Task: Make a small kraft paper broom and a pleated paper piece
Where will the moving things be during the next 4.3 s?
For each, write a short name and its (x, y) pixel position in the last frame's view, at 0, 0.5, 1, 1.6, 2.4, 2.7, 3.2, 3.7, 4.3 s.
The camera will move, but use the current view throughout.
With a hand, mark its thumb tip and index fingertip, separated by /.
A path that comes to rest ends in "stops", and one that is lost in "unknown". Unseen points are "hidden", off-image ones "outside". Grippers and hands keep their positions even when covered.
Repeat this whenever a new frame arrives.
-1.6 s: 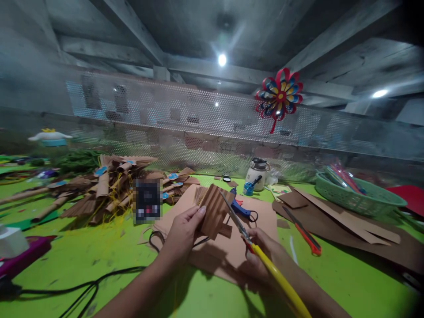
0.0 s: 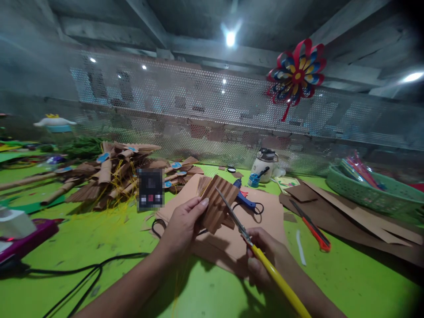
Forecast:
pleated kraft paper piece: (218, 203) (218, 203) (217, 203) (217, 205) (217, 206) (216, 206) (216, 206) (216, 206) (222, 211)
left hand: (213, 203)/(218, 199) (219, 213)/(218, 201) (220, 212)/(219, 200) (212, 202)/(218, 200) (213, 202)/(218, 201) (214, 203)/(217, 202) (215, 204)/(217, 203) (216, 205)/(217, 203) (218, 208)/(220, 210)
right hand: (246, 259)/(244, 247) (246, 262)/(243, 246) (246, 264)/(246, 249) (249, 263)/(245, 252) (247, 262)/(245, 256) stops

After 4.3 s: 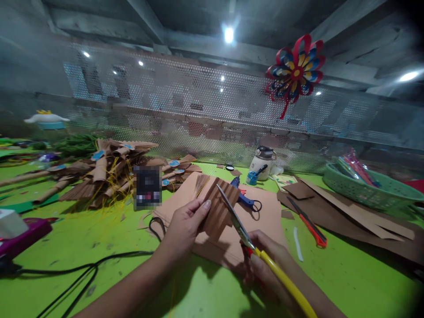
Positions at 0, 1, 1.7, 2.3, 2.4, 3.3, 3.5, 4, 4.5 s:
pleated kraft paper piece: (219, 208) (222, 216) (221, 218) (220, 221) (220, 221) (219, 223) stops
left hand: (216, 205)/(218, 207) (220, 210)/(222, 218) (217, 207)/(221, 212) (219, 210)/(219, 218) (219, 211)/(219, 219) (216, 207)/(222, 213) (216, 207)/(220, 212) (214, 208)/(213, 211) (212, 205)/(214, 209)
right hand: (249, 254)/(242, 253) (247, 248)/(243, 253) (247, 252)/(242, 254) (247, 252)/(235, 247) stops

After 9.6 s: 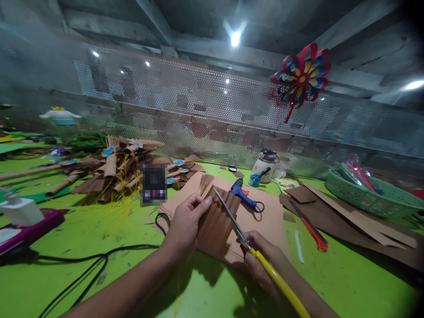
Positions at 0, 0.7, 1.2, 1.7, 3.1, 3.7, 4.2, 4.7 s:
pleated kraft paper piece: (216, 225) (217, 227) (217, 228) (219, 230) (220, 233) (224, 237) stops
left hand: (215, 200)/(206, 210) (216, 201)/(207, 213) (216, 200)/(207, 213) (220, 203)/(211, 218) (217, 203)/(209, 218) (221, 207)/(212, 221) stops
right hand: (245, 255)/(238, 251) (246, 253)/(239, 254) (246, 255)/(238, 253) (245, 252)/(235, 249) (244, 254)/(237, 254) (247, 250)/(236, 249) (247, 247)/(236, 247) (245, 245)/(235, 249)

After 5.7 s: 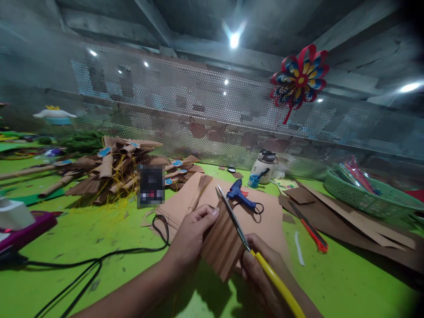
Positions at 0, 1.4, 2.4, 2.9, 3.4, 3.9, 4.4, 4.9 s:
large scissors with yellow and red handles: (254, 254) (310, 269) (316, 245) stops
pleated kraft paper piece: hidden (214, 220) (230, 277) (232, 267) (241, 255) (242, 249) (273, 228) (273, 243)
right hand: (246, 252)/(234, 254) (315, 278)/(300, 253) (247, 252)/(241, 243) (249, 242)/(250, 244) (257, 234)/(261, 241) (260, 231)/(261, 237) (290, 216)/(290, 221) (286, 215)/(284, 218)

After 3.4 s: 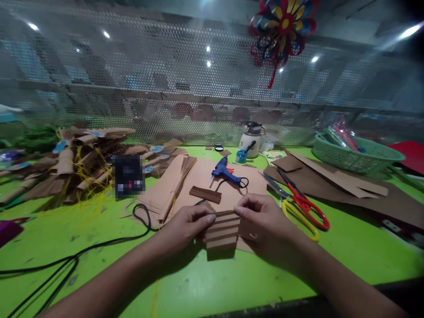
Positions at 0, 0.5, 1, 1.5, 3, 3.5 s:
pleated kraft paper piece: (223, 230) (224, 224) (255, 200) (256, 212) stops
left hand: (218, 218)/(217, 227) (213, 210)/(211, 223) (209, 208)/(210, 213) (201, 205)/(206, 203) (201, 207)/(203, 204) (201, 212)/(204, 219)
right hand: (234, 209)/(239, 215) (237, 205)/(240, 210) (269, 186)/(270, 191) (267, 186)/(266, 188) (268, 235)/(266, 233) (211, 201)/(216, 204)

